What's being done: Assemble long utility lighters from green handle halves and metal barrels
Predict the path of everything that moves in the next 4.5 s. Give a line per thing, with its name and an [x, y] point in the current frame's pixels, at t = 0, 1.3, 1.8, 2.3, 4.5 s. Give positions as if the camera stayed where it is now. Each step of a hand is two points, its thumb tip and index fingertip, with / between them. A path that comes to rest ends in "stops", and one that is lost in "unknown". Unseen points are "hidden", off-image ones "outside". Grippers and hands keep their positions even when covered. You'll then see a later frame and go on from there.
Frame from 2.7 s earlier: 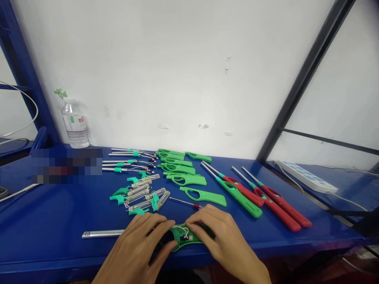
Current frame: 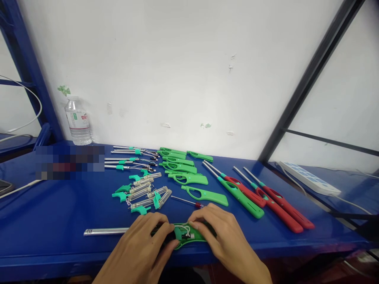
metal barrel with teal collar: [118, 230] [123, 225] stops
left hand: [168, 237]/[175, 232] [175, 232]/[179, 226] [174, 230]/[179, 220] [136, 196]/[138, 201] unknown
right hand: [192, 221]/[190, 227] [191, 221]/[189, 226] [186, 235]/[184, 224] [187, 232]/[184, 222] [186, 242]/[183, 212]

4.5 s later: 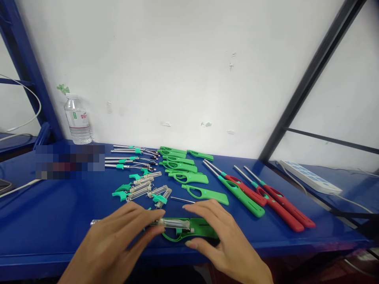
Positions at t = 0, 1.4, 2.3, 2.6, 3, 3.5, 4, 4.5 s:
small metal valve lever: hidden hidden hidden [131, 202] [162, 218] [169, 222] [173, 226] [175, 234]
right hand: [186, 241]/[184, 211] [195, 224]/[192, 231] [195, 223]/[192, 231] [195, 224]/[191, 231] [196, 222]/[188, 229] [195, 224]/[189, 230] [193, 227]/[187, 232] [196, 225]/[193, 235]

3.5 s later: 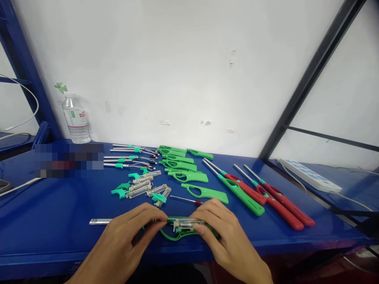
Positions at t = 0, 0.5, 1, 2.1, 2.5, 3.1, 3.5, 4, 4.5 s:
clear plastic fuel tank: [189, 225] [188, 227] [190, 230] [190, 233] [192, 241] [194, 246] [195, 248] [198, 245] [198, 244]
small metal valve lever: [168, 221] [172, 225] [174, 233] [175, 237] [177, 245] [179, 249] [181, 253] [188, 248] [185, 247]
left hand: [166, 218]/[170, 225] [165, 222]/[179, 227] [164, 226]/[163, 248] [170, 225]/[164, 250] [176, 234]/[159, 264] unknown
right hand: [195, 223]/[188, 229] [192, 226]/[187, 231] [195, 224]/[193, 234] [195, 226]/[193, 235] [198, 236]/[200, 246] [201, 243]/[202, 251] [202, 245]/[204, 251] [204, 230]/[210, 251] [204, 265]/[194, 243]

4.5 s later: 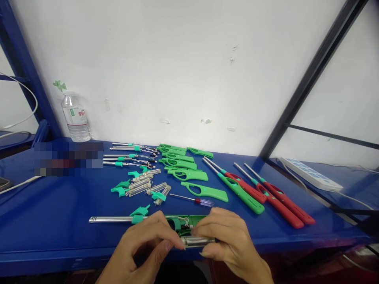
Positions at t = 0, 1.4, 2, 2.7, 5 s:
clear plastic fuel tank: [197, 241] [191, 241] [190, 241] [188, 244] [201, 223]
small metal valve lever: [184, 245] [181, 248] [181, 250] [181, 252] [193, 229]
left hand: [174, 238]/[181, 253] [177, 238]/[165, 266] [177, 243]/[155, 274] [173, 255]/[154, 283] unknown
right hand: [203, 263]/[193, 241] [191, 237]/[187, 240] [189, 239]/[185, 242] [190, 244]/[183, 244] [197, 220]/[198, 231]

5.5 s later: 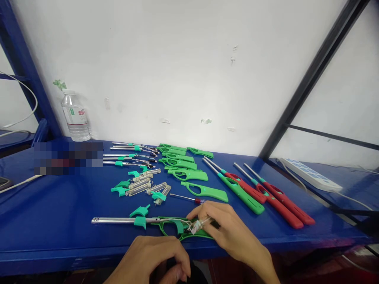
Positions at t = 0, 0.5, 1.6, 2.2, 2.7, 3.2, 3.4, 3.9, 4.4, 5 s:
small metal valve lever: [193, 231] [192, 234] [192, 236] [193, 238] stops

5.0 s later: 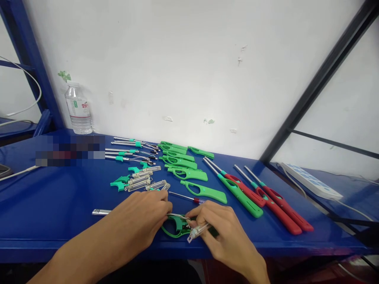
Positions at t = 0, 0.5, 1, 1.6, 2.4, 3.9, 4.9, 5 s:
metal barrel with teal collar: [123, 213] [123, 213] [124, 213] [128, 211] [130, 211] [131, 209] [148, 215] [148, 215]
left hand: [160, 211]/[163, 224] [152, 212]/[163, 221] [155, 211]/[165, 215] [155, 207]/[169, 211] [158, 209]/[167, 218] [168, 207]/[164, 213] [147, 210]/[154, 217] [147, 212]/[152, 221]

